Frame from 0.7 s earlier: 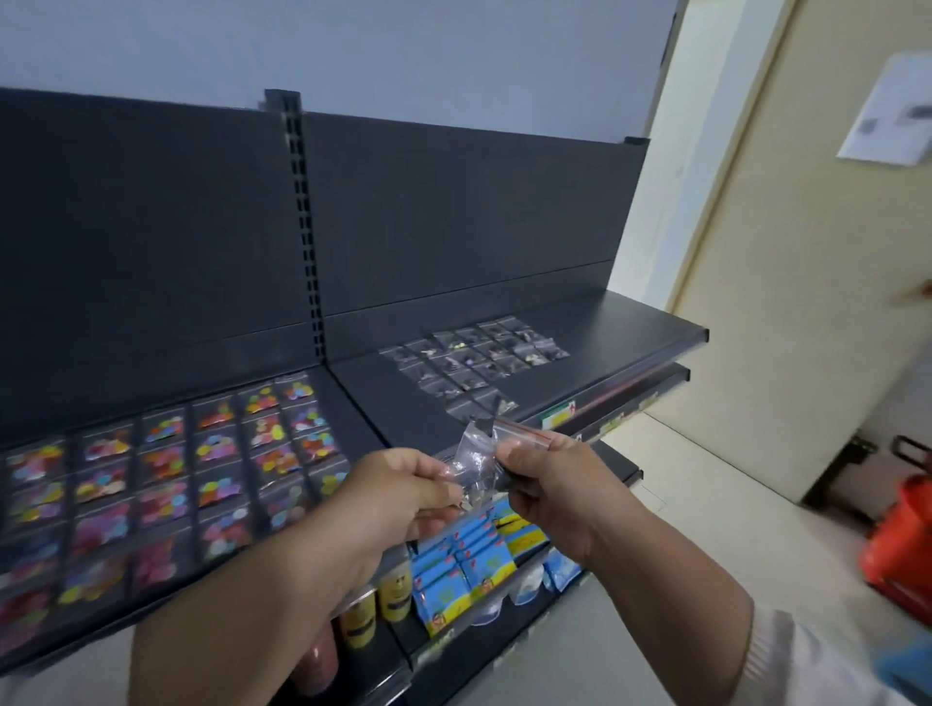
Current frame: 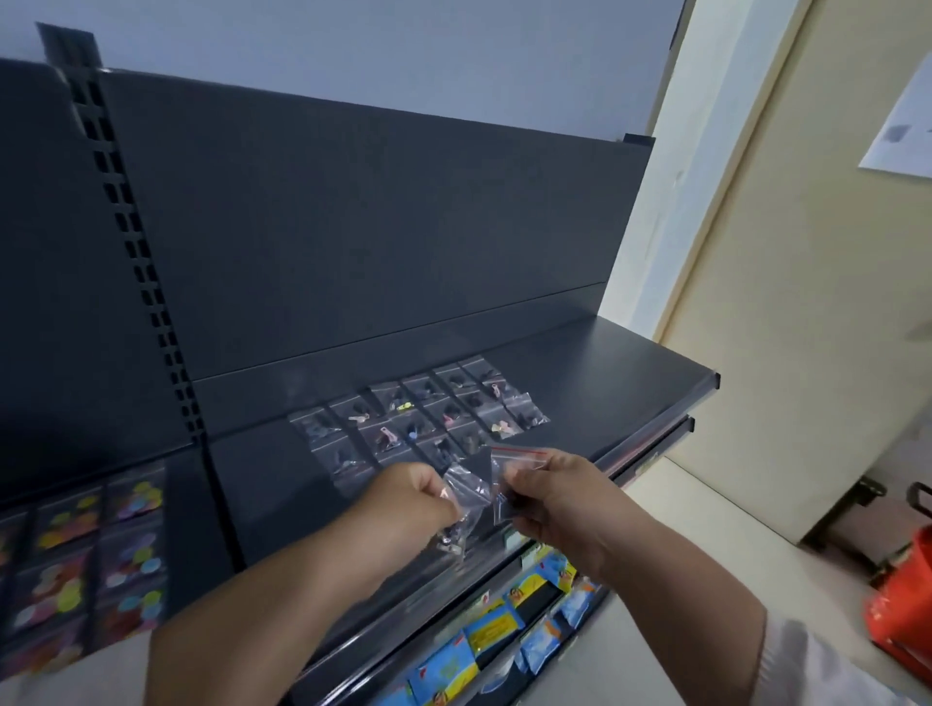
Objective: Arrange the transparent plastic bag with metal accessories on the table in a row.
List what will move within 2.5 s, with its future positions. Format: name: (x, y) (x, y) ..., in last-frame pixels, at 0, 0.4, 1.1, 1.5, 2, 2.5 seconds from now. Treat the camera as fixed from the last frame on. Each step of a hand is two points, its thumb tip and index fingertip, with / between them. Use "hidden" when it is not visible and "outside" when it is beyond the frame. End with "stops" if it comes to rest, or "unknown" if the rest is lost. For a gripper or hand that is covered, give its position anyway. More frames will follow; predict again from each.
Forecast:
small clear zip bag with metal accessories: (462, 507) (476, 466) (489, 478) (480, 489) stops
small clear zip bag with metal accessories: (510, 485) (522, 449) (525, 459) (513, 470) stops
left hand: (456, 507)/(454, 512) (463, 469)/(474, 465) (477, 479)/(468, 441) (481, 531)/(494, 519) (490, 481)/(491, 479) (480, 486)/(481, 482)
right hand: (502, 475)/(495, 476) (528, 447)/(519, 442) (526, 445)/(506, 428) (514, 465)/(511, 473) (511, 458)/(496, 462) (511, 461)/(501, 472)

